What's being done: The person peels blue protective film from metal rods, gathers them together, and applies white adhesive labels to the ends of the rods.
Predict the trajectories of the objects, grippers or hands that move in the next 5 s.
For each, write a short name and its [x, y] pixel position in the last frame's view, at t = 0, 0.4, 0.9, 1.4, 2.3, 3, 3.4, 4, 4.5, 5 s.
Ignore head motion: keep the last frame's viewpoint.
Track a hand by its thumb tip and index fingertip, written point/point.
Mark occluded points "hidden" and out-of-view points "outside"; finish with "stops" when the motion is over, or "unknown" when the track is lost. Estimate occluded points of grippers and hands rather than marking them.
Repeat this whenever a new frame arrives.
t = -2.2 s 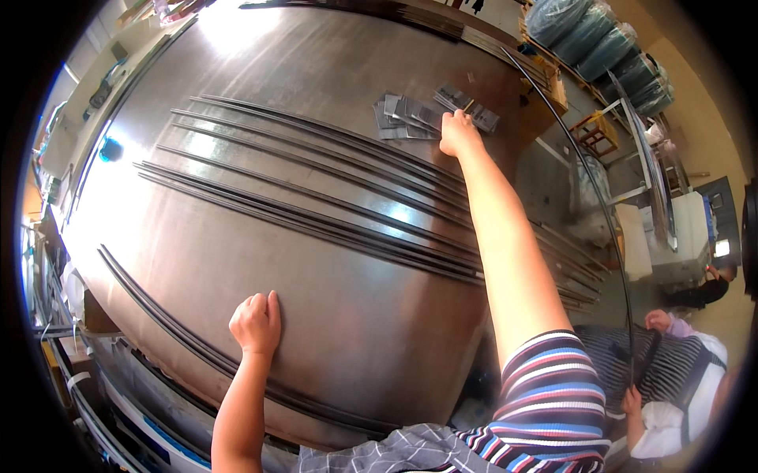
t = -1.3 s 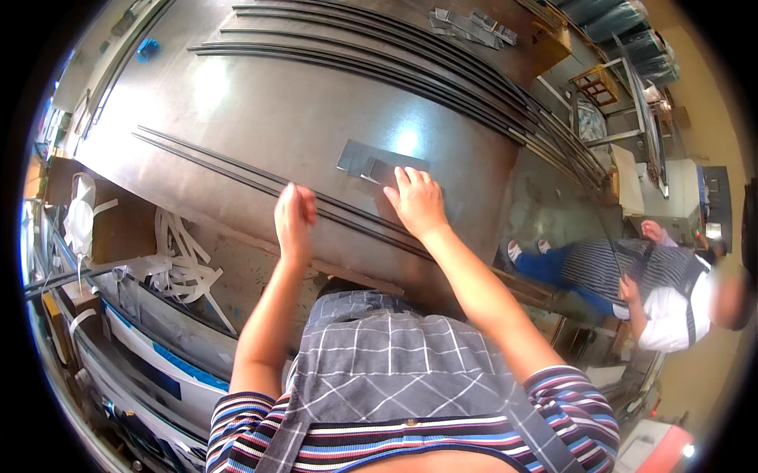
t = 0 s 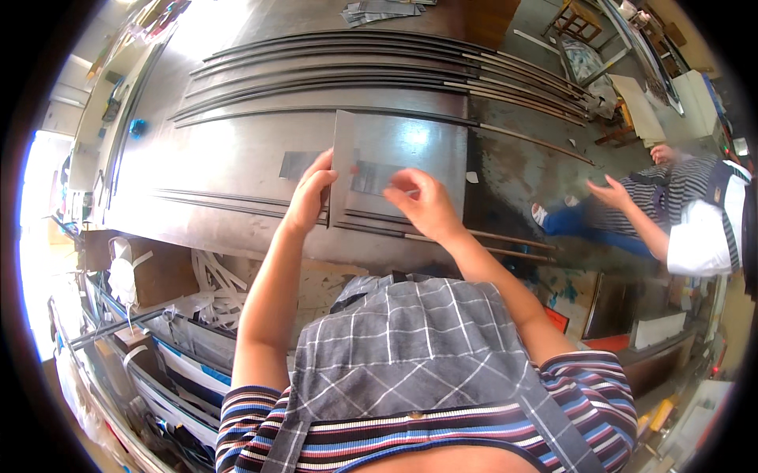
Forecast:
black rod with tan end: [338, 225] [338, 225] [338, 225] [338, 225] [338, 225] [338, 225] [338, 225] [338, 225] [338, 225] [363, 218]
black rectangular patch: [342, 166] [306, 230] [315, 229] [344, 211] [308, 211] [338, 237] [331, 227] [289, 261] [341, 244] [328, 258]
white backing paper: hidden hidden hidden hidden hidden hidden [347, 254] [431, 177] stops
left hand: [331, 175]/[349, 150] [258, 246]/[321, 216] [301, 231]/[321, 213] [344, 223]/[345, 199] [321, 227]/[294, 198] [323, 229]/[343, 207] [321, 230]/[344, 209] [264, 236]/[289, 213] [312, 236]/[325, 226] [310, 260]/[320, 248]
right hand: [384, 195]/[393, 184] [309, 260]/[322, 239] [317, 259]/[323, 241] [346, 218]/[349, 220] [393, 179]/[404, 167] [337, 204]/[336, 210] [332, 212]/[340, 218] [465, 186]/[479, 186] [374, 240]/[369, 228] [464, 245]/[460, 235]

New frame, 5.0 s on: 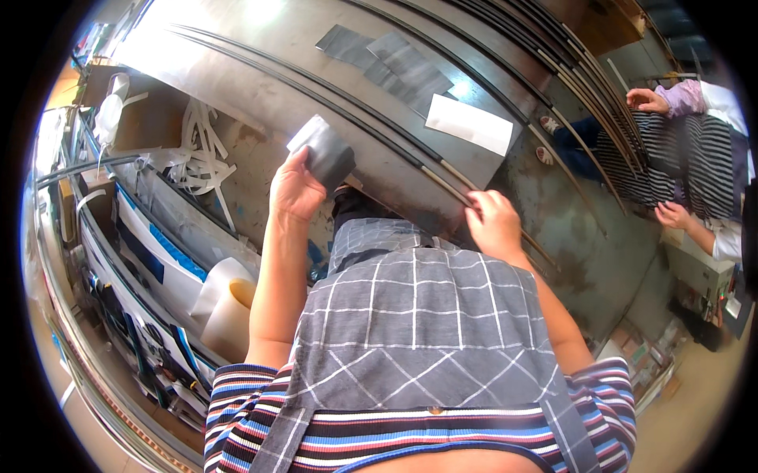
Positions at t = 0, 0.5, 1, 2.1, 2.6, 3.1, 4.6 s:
black rod with tan end: [373, 134] [370, 146] [386, 154] [392, 150] [391, 151] [386, 151] [356, 162]
black rectangular patch: [322, 151] [342, 169] [374, 180] [380, 175] [381, 175] [385, 178] [384, 147]
left hand: [302, 145]/[319, 136] [327, 154]/[339, 151] [371, 154]/[375, 156] [384, 153]/[381, 159] [384, 154]/[381, 157] [378, 150]/[348, 148] [367, 158]/[373, 151]
right hand: [471, 210]/[473, 198] [465, 229]/[476, 229] [462, 237]/[476, 238] [463, 235]/[476, 235] [462, 235]/[475, 235] [465, 235]/[475, 237] [455, 237]/[450, 248]

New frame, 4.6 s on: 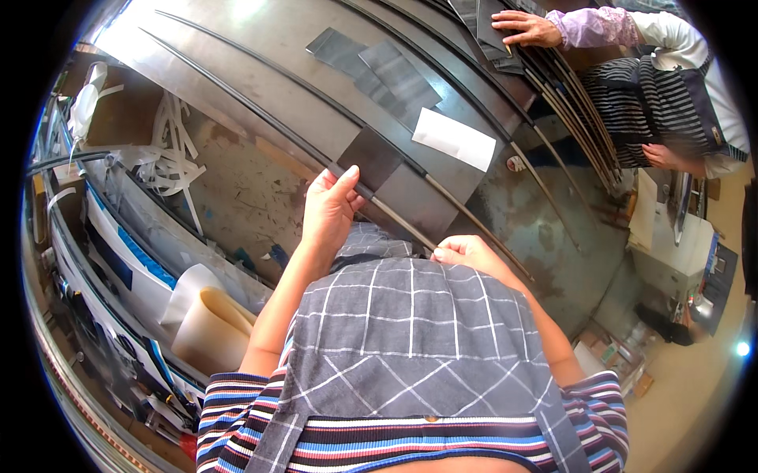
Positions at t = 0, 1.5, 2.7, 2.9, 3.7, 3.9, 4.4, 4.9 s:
black rod with tan end: [346, 179] [343, 168] [352, 155] stops
black rectangular patch: [368, 161] [349, 172] hidden hidden hidden hidden hidden hidden
black rectangular patch: hidden hidden [376, 133] [380, 131] [391, 140] [381, 160] [342, 120] [367, 174]
white backing paper: hidden hidden hidden hidden [389, 154] [396, 175] [463, 136] [458, 138]
left hand: [351, 171]/[357, 164] [368, 82]/[355, 58] [309, 105]/[400, 97] [320, 105]/[405, 100] [347, 116]/[426, 121] [353, 126]/[405, 135] [323, 134]/[340, 119] [267, 166]/[311, 150]
right hand: [436, 251]/[430, 262] [418, 234]/[422, 226] [403, 153]/[410, 119] [399, 154]/[407, 122] [405, 162]/[415, 134] [407, 144]/[410, 136] [481, 113]/[482, 106] [395, 169]/[391, 178]

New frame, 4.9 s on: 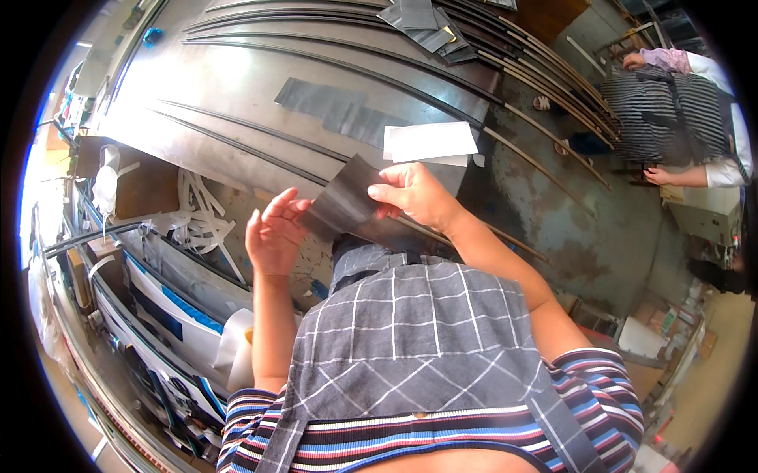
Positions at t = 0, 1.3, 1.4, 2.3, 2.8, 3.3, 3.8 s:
black rod with tan end: [338, 156] [349, 187] [349, 187] [348, 188] [350, 190] [337, 196] [335, 196]
black rectangular patch: [346, 200] [357, 212] [357, 212] [361, 213] [358, 210] [355, 192] [356, 189]
left hand: [260, 213]/[293, 191] [350, 187]/[348, 195] [350, 187]/[347, 195] [352, 185]/[328, 181] [330, 187]/[326, 172] [346, 198]/[351, 191] [345, 196]/[348, 188]
right hand: [369, 189]/[369, 198] [448, 247]/[463, 253] [448, 248]/[464, 254] [447, 252]/[457, 257] [457, 253]/[464, 249] [453, 265]/[449, 274] [446, 255]/[447, 271]

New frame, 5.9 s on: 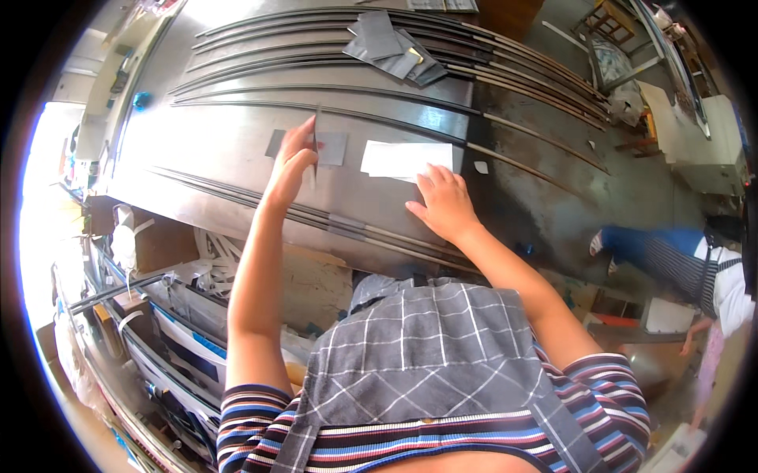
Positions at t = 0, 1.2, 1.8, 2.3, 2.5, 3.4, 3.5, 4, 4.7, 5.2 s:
black rod with tan end: [403, 125] [403, 125] [346, 185] [362, 200] [363, 201] [365, 206] [351, 200] [354, 207] [348, 220] [342, 222]
black rectangular patch: [315, 147] [275, 250] [341, 233] [376, 225] [377, 226] [383, 232] [383, 241] [371, 209] [375, 205] [361, 225]
left hand: [313, 154]/[319, 123] [270, 257]/[271, 237] [328, 214]/[333, 215] [368, 207]/[369, 210] [367, 205]/[369, 209] [381, 183]/[365, 168] [406, 184]/[406, 171] [360, 215]/[368, 204] [356, 222]/[359, 215] [349, 221]/[354, 216]
right hand: [413, 201]/[420, 176] [512, 167]/[519, 151] [471, 229]/[491, 235] [468, 244]/[483, 247] [468, 244]/[484, 247] [467, 249]/[479, 251] [467, 249]/[479, 252] [464, 255]/[474, 259] [469, 270]/[467, 284] [456, 269]/[456, 286]

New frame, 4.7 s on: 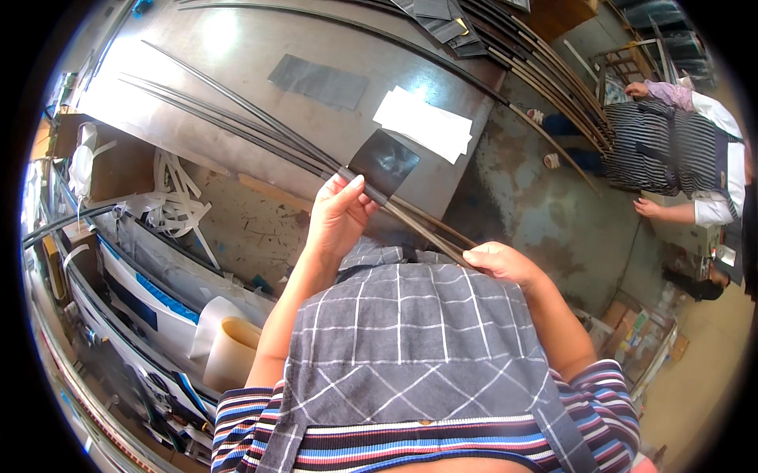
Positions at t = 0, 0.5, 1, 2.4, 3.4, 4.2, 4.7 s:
black rod with tan end: [349, 175] [338, 177] [328, 174] [351, 181] stops
black rod with tan end: [452, 69] [452, 69] [452, 69] [452, 69] [452, 69] [384, 109] [390, 142]
black rectangular patch: [383, 166] [357, 184] [346, 184] hidden hidden hidden hidden
black rectangular patch: hidden hidden hidden [364, 172] [326, 178] [331, 195] [388, 175]
left hand: [356, 179]/[361, 173] [345, 176]/[351, 171] [333, 176]/[339, 169] [321, 130]/[385, 127] [296, 130]/[355, 121] [317, 171]/[313, 174] [384, 150]/[363, 143]
right hand: [462, 255]/[455, 269] [448, 252]/[442, 269] [440, 243]/[433, 259] [349, 183]/[364, 175] [434, 114]/[443, 113] [479, 189]/[486, 194] [469, 218]/[478, 226]

